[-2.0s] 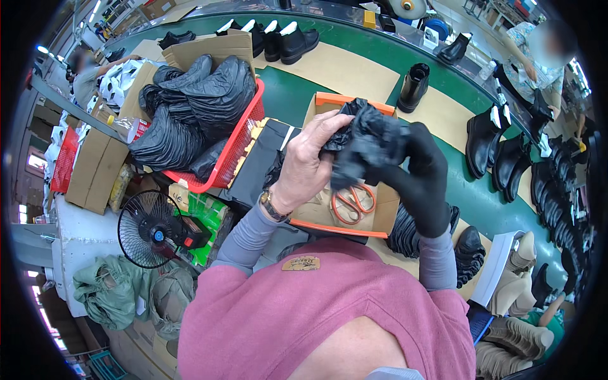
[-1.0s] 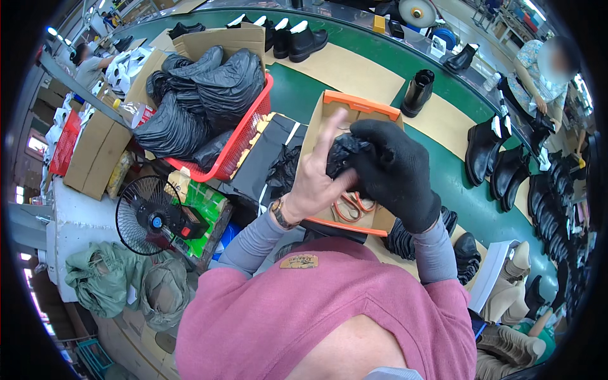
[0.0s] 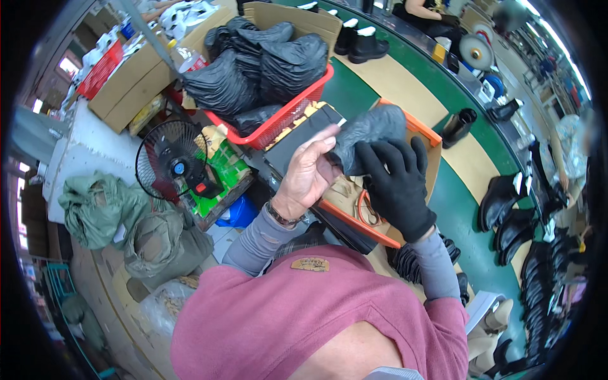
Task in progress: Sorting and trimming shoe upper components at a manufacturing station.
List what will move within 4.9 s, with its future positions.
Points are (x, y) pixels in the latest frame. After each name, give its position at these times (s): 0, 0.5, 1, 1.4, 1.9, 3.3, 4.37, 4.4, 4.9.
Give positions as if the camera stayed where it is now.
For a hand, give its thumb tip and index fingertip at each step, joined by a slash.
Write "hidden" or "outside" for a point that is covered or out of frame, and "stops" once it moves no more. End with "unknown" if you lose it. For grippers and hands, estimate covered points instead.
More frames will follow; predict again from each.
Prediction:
black plastic-covered shoe insert: (371, 133) (307, 127) (247, 102) (256, 121) (265, 122) (258, 123) stops
large stack of black shoe inserts: (220, 85) (220, 85) (220, 85) (220, 85) (220, 85) (215, 85) (194, 64) (199, 60) (485, 113)
left hand: (326, 136)/(340, 125) (281, 133)/(272, 114) (235, 105)/(223, 100) (244, 116)/(236, 112) (260, 127)/(247, 118) (209, 83)/(202, 77) (151, 46)/(155, 42) (148, 49)/(154, 41) unknown
right hand: (372, 175)/(364, 145) (328, 111)/(329, 93) (265, 98)/(259, 82) (272, 113)/(269, 105) (277, 116)/(279, 116) (229, 94)/(234, 81) (235, 25)/(218, 26) (239, 24)/(224, 23) (524, 132)/(517, 119)

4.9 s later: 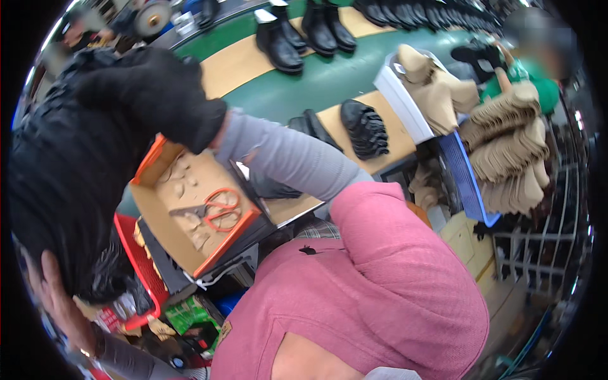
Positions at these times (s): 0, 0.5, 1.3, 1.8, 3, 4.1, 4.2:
large stack of black shoe inserts: (74, 176) (414, 108) (385, 251) (381, 246) hidden hidden hidden
right hand: (97, 95)/(98, 90) (443, 118)/(440, 98) (406, 256)/(406, 262) (437, 181)/(444, 174) (151, 252)/(135, 239) (160, 256)/(143, 244) (160, 255)/(145, 242)

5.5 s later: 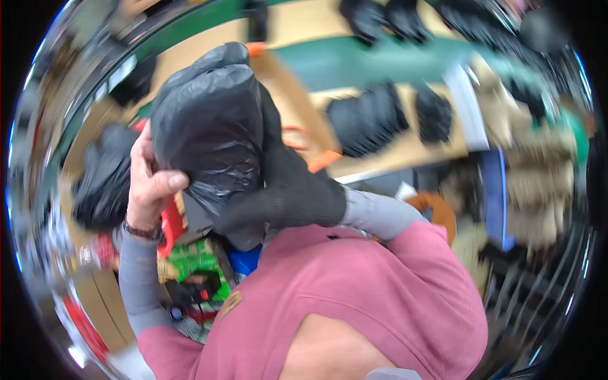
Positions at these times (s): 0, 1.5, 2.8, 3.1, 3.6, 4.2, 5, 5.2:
short stack of black shoe inserts: (209, 133) (405, 213) (401, 227) (401, 227) (401, 227) hidden hidden hidden
small stack of dark shoe inserts: (433, 115) (433, 115) (433, 115) (433, 115) (461, 69) (146, 41) (119, 234) (122, 227)
left hand: (175, 171)/(171, 100) (412, 207)/(401, 202) (448, 161)/(448, 144) (447, 115)/(440, 106) (469, 88)/(430, 12) (145, 98)/(88, 46) (126, 243)/(104, 237) (130, 239)/(112, 232)
right hand: (239, 219)/(252, 89) (423, 258)/(418, 256) (468, 180)/(454, 176) (443, 135)/(429, 129) (453, 120)/(452, 103) (224, 96)/(203, 60) (132, 254)/(126, 252) (139, 250)/(130, 244)

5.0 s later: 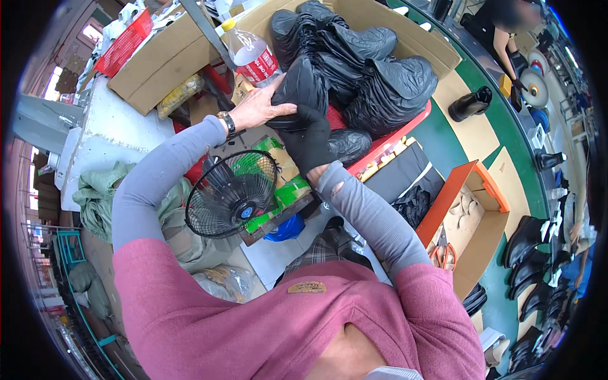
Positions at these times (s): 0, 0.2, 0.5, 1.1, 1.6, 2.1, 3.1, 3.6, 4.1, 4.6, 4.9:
small stack of dark shoe inserts: (300, 93) (303, 91) (308, 95) (322, 110) (323, 113) (320, 114) hidden hidden hidden hidden hidden
tan shoe insert with black plastic cover: hidden hidden hidden hidden hidden hidden (484, 323) (484, 323) (484, 323) (470, 304) (470, 310)
left hand: (296, 108)/(283, 68) (296, 108)/(287, 74) (296, 113)/(290, 82) (294, 130)/(302, 100) (324, 124)/(315, 89) (326, 123)/(314, 89) unknown
right hand: (283, 118)/(281, 107) (283, 120)/(286, 106) (289, 118)/(287, 109) (294, 134)/(296, 127) (302, 161)/(309, 138) (313, 155)/(317, 146) (443, 310)/(456, 290) (455, 310)/(470, 290) (456, 308)/(469, 289) (463, 307)/(464, 303) (458, 310)/(464, 309)

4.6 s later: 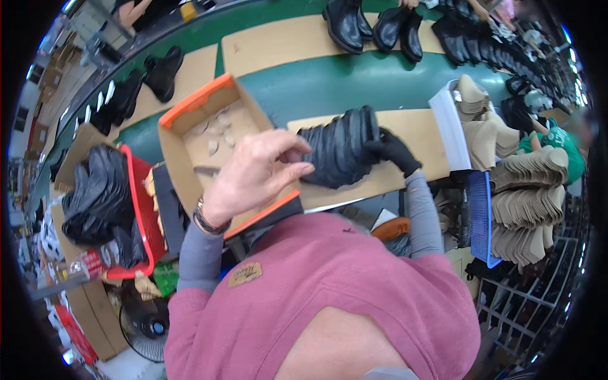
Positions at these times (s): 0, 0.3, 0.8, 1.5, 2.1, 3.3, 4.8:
tan shoe insert with black plastic cover: (369, 131) (378, 132) (351, 87) (203, 164) (270, 132) (206, 199) (222, 222)
black plastic-covered shoe insert: hidden hidden hidden hidden (338, 128) hidden (386, 152)
left hand: (303, 170)/(297, 155) (324, 192)/(323, 168) (326, 160)/(326, 112) (195, 163)/(176, 142) (240, 146)/(239, 123) (190, 172)/(191, 148) (204, 207)/(199, 193)
right hand: (368, 142)/(372, 134) (369, 150)/(380, 135) (378, 112)/(367, 102) (219, 141)/(211, 102) (350, 125)/(351, 101) (242, 138)/(229, 128) (221, 176)/(208, 172)

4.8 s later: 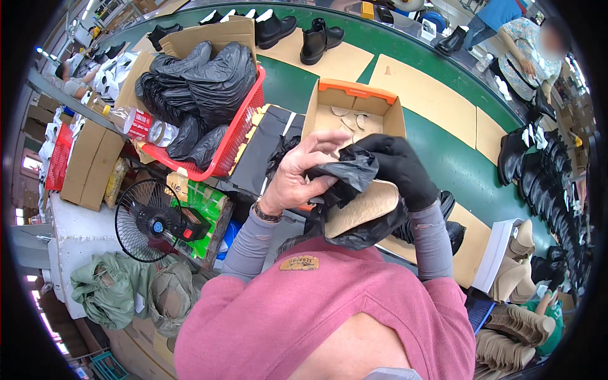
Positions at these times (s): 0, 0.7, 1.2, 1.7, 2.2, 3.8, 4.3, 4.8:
tan shoe insert with black plastic cover: (353, 199) (343, 151) (327, 157) (294, 137) (306, 129) (297, 178) (353, 167) (363, 180)
orange-handled scissors: (369, 179) (369, 179) (354, 175) (346, 173) (344, 170) (408, 194) (414, 206) (409, 209)
left hand: (335, 176)/(341, 163) (314, 140)/(318, 120) (305, 162)/(306, 142) (278, 138)/(282, 121) (281, 131)/(285, 108) (290, 170)/(305, 159) (324, 158)/(345, 133) (336, 166)/(362, 146)
right hand: (365, 166)/(353, 153) (365, 157)/(366, 145) (344, 174)/(344, 162) (346, 188)/(346, 181) (338, 174)/(352, 169) (404, 216)/(408, 195) (405, 230)/(412, 220) (406, 230)/(407, 220)

